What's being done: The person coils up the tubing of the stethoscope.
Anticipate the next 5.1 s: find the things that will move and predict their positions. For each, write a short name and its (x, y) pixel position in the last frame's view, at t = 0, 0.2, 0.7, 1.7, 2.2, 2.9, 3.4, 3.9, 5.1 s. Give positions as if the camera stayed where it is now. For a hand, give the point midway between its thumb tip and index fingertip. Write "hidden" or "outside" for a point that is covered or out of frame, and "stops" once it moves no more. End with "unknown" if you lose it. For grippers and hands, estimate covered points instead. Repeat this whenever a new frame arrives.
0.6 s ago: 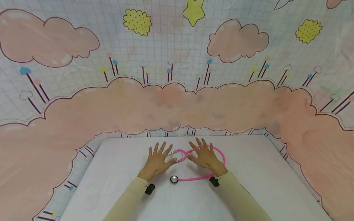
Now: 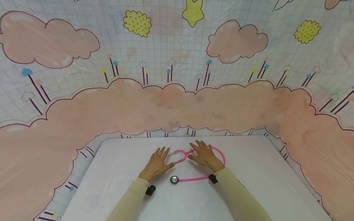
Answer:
pink stethoscope: (186, 153) (186, 153) (186, 153) (187, 153) (186, 151) (187, 149) (187, 150) (190, 157) (200, 163)
left hand: (168, 155) (168, 156) (165, 160) (164, 160) (166, 160) (166, 157) (165, 159) (168, 164) (181, 169)
right hand: (185, 149) (186, 150) (187, 152) (191, 151) (190, 150) (194, 149) (200, 149) (201, 149) (184, 148)

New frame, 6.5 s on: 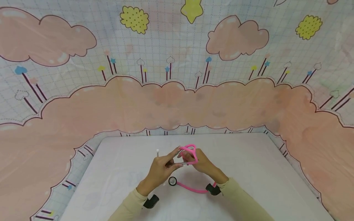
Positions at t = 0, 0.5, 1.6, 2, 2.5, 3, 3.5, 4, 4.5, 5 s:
pink stethoscope: (194, 150) (185, 140) (176, 134) (179, 137) (185, 143) (190, 153) (195, 160) (201, 163) (199, 160) (196, 154)
left hand: (178, 158) (171, 150) (164, 144) (166, 147) (171, 152) (175, 159) (179, 165) (185, 168) (182, 164) (179, 161)
right hand: (178, 157) (176, 161) (181, 161) (185, 161) (191, 157) (190, 157) (188, 156) (187, 155) stops

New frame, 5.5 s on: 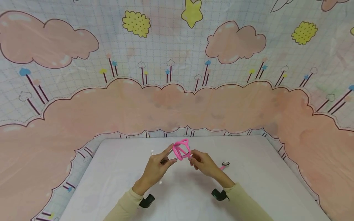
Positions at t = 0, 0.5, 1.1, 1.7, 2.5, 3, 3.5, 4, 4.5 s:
pink stethoscope: (184, 144) (180, 142) (176, 145) (180, 151) (188, 161) (190, 168) (193, 171) (193, 169) (190, 164)
left hand: (171, 154) (168, 152) (165, 155) (168, 160) (177, 169) (180, 174) (182, 177) (181, 175) (179, 170)
right hand: (184, 158) (185, 166) (188, 174) (190, 176) (188, 168) (186, 165) stops

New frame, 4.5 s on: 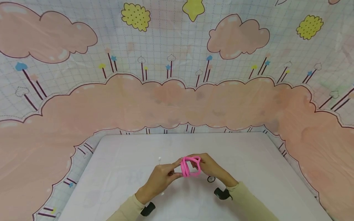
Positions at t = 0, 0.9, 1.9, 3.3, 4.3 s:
pink stethoscope: (190, 161) (178, 149) (178, 152) (184, 162) (183, 156)
left hand: (179, 167) (169, 155) (168, 157) (176, 165) (173, 159)
right hand: (185, 161) (183, 169) (183, 174) (184, 165) (186, 166)

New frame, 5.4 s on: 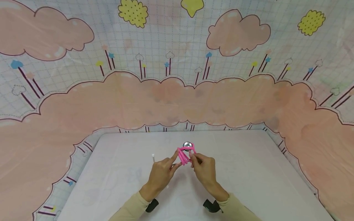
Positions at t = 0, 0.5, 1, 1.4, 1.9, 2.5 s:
right hand: (186, 156) (188, 152) (188, 151) (190, 151) (189, 149) (188, 146)

